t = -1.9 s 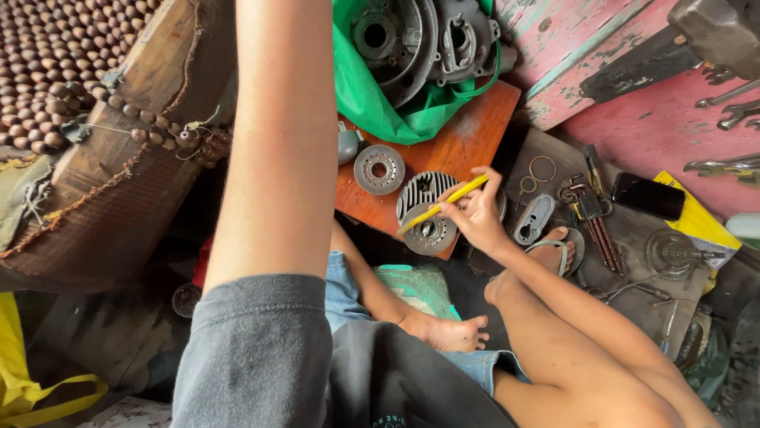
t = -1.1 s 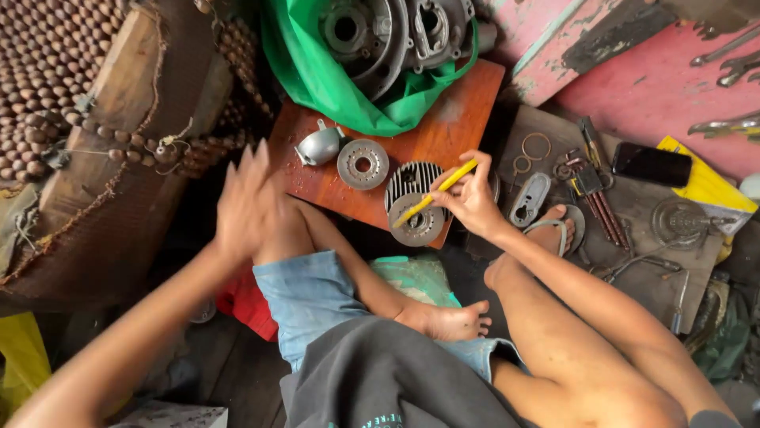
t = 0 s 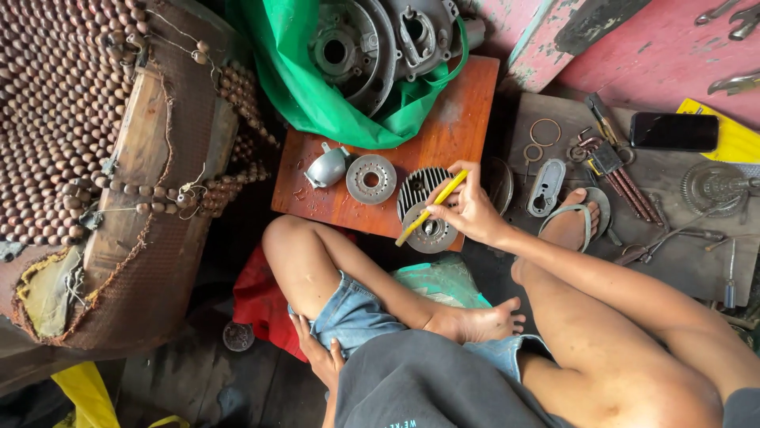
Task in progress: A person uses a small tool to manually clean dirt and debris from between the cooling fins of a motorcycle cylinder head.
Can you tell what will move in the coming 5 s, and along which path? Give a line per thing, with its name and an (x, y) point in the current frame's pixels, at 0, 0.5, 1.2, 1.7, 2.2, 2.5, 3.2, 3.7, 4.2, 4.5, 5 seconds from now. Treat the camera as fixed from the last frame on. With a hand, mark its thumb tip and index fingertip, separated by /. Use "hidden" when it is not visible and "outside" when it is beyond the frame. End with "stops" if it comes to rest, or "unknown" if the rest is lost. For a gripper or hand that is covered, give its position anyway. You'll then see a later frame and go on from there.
yellow-handled small brush: (432, 207) (445, 186) (445, 184) (437, 206) (438, 193) (429, 205) (449, 190) (442, 219) (454, 185) (473, 170) (461, 200)
left hand: (331, 337)/(302, 318) (331, 337)/(302, 318) (331, 332)/(301, 313) (331, 330)/(301, 310) (327, 330)/(299, 311) (331, 328)/(301, 308) (329, 330)/(300, 311) (330, 332)/(301, 313) (330, 335)/(301, 315) (330, 334)/(301, 315) (339, 339)/(314, 308)
right hand: (436, 207)/(454, 169) (444, 194)/(465, 155) (445, 192)/(466, 153) (442, 204)/(461, 165) (440, 197)/(460, 161) (431, 203)/(450, 169) (447, 192)/(473, 164) (444, 217)/(464, 187) (451, 186)/(496, 153) (466, 169)/(522, 143) (461, 197)/(490, 180)

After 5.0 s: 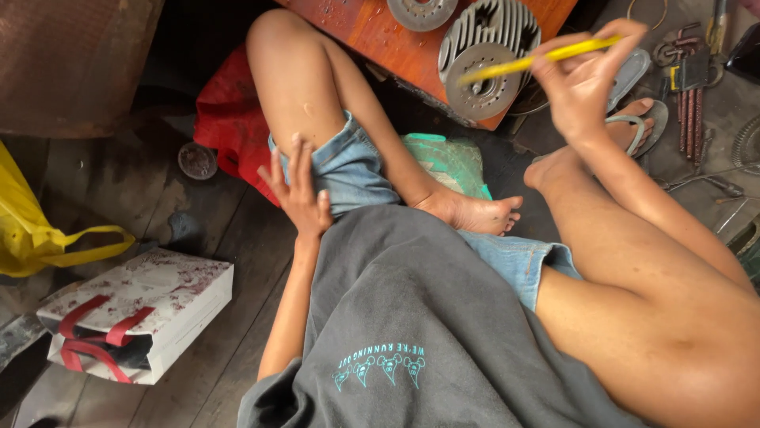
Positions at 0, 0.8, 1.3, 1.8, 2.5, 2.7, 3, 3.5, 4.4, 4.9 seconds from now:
yellow-handled small brush: (540, 59) hidden hidden (482, 120) (460, 100) (499, 91) (495, 94) (499, 95) (484, 97) (456, 93)
left hand: (331, 187)/(309, 144) (284, 60)/(236, 21) (285, 4)/outside outside outside outside outside outside outside outside

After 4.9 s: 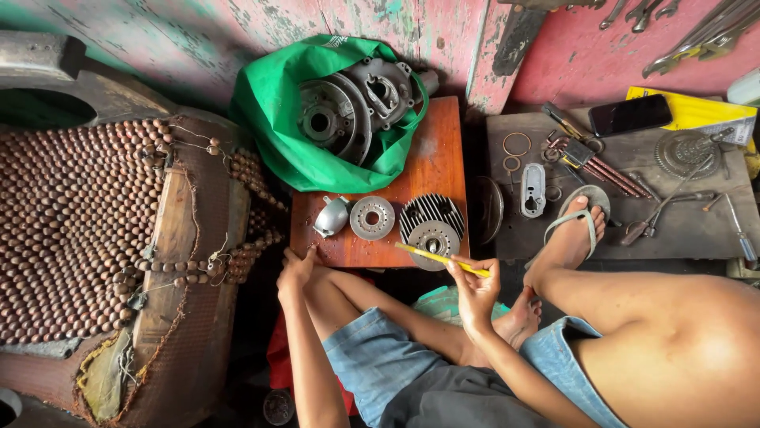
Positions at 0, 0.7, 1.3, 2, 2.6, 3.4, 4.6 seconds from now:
yellow-handled small brush: (442, 259) (451, 251) (448, 252) (453, 246) (457, 238) (444, 252) (436, 254)
left hand: (312, 245)/(288, 252) (309, 247)/(286, 253) (310, 249)/(286, 255) (306, 249)/(286, 264) (305, 255)/(266, 264) (312, 260)/(304, 265) (333, 233)/(324, 241)
right hand: (455, 259)/(477, 262) (458, 255)/(481, 259) (456, 254)/(478, 258) (465, 249)/(485, 256) (466, 242)/(486, 247) (453, 256)/(476, 256) (454, 260)/(472, 257)

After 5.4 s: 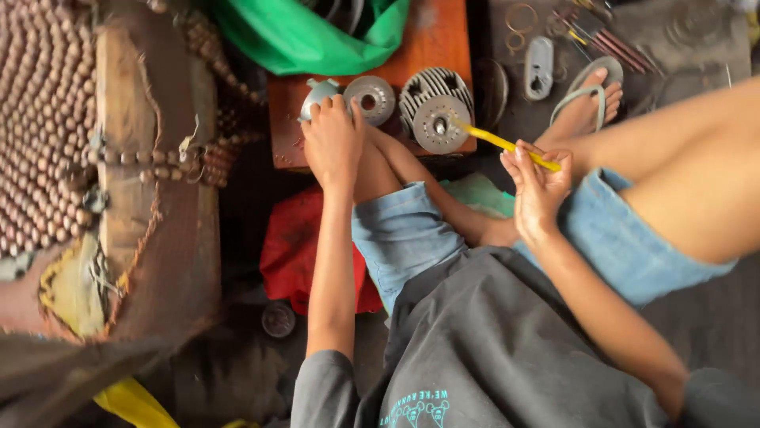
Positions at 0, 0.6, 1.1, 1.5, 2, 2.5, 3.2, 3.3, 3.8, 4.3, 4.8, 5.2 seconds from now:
yellow-handled small brush: (506, 145) (501, 152) (489, 117) (489, 96) (480, 111) (490, 115) (484, 123) (495, 110) (503, 104) (503, 105) (498, 108) (476, 127)
left hand: (358, 104)/(348, 115) (363, 108)/(350, 121) (371, 134)/(368, 118) (419, 229)/(406, 206) (421, 223)/(413, 208) (364, 123)/(350, 110) (396, 267)/(378, 263) (396, 264)/(376, 259) (400, 272)/(378, 254) stops
right hand: (522, 154)/(546, 162) (522, 160)/(544, 165) (511, 114)/(528, 115) (498, 105)/(517, 107) (492, 110)/(512, 111) (501, 115)/(522, 115) (500, 117)/(523, 120) (506, 114)/(528, 117) (515, 109)/(534, 113) (523, 105)/(536, 110) (514, 105)/(530, 111) (503, 114)/(519, 117)

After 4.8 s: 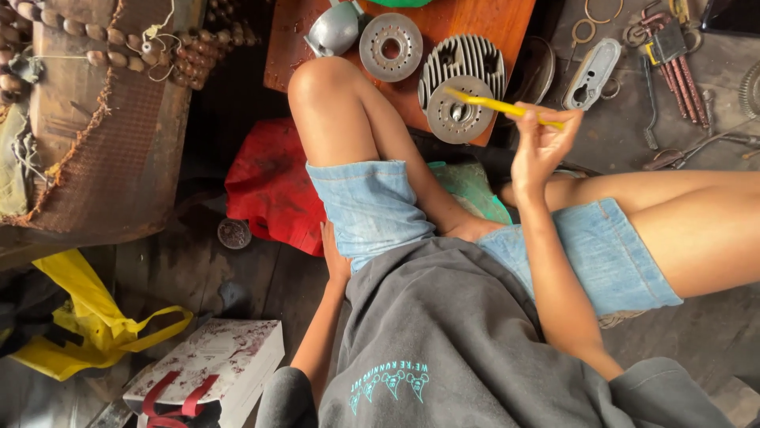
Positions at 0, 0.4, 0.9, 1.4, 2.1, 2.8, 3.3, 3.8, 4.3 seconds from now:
yellow-handled small brush: (505, 108) (471, 123) (491, 109) (502, 97) (492, 100) (501, 107) (502, 99) (510, 94) (521, 94)
left hand: (355, 241)/(338, 212) (354, 242)/(336, 215) (355, 240)/(337, 213) (355, 240)/(336, 213) (334, 226)/(335, 210) (444, 141)/(421, 110) (477, 158)/(446, 110) stops
right hand: (522, 112)/(538, 124) (505, 118)/(522, 128) (521, 105)/(537, 117) (526, 101)/(538, 114) (519, 99)/(531, 111) (534, 105)/(543, 114) (532, 103)/(540, 114) (532, 99)/(543, 111) (538, 102)/(548, 116)

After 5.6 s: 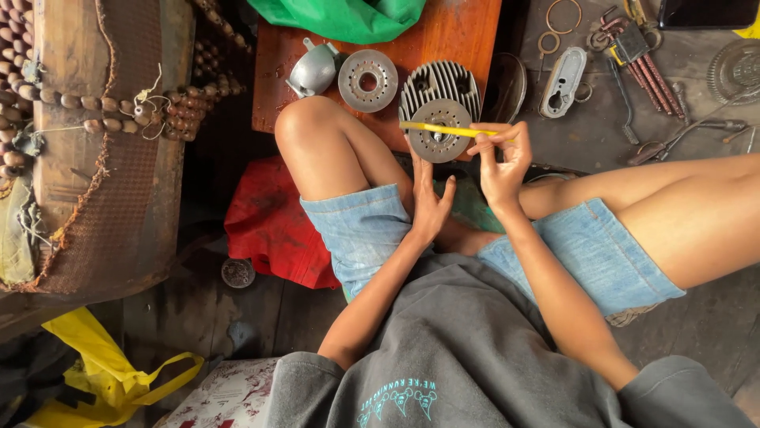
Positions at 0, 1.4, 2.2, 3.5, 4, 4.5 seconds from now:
yellow-handled small brush: (457, 131) (451, 119) (501, 101) (500, 102) (494, 104) (493, 93)
right hand: (482, 125)/(496, 138) (469, 111)/(479, 102) (517, 94)/(522, 84) (489, 98)/(500, 102) (483, 98)/(493, 101) (480, 88)/(491, 93)

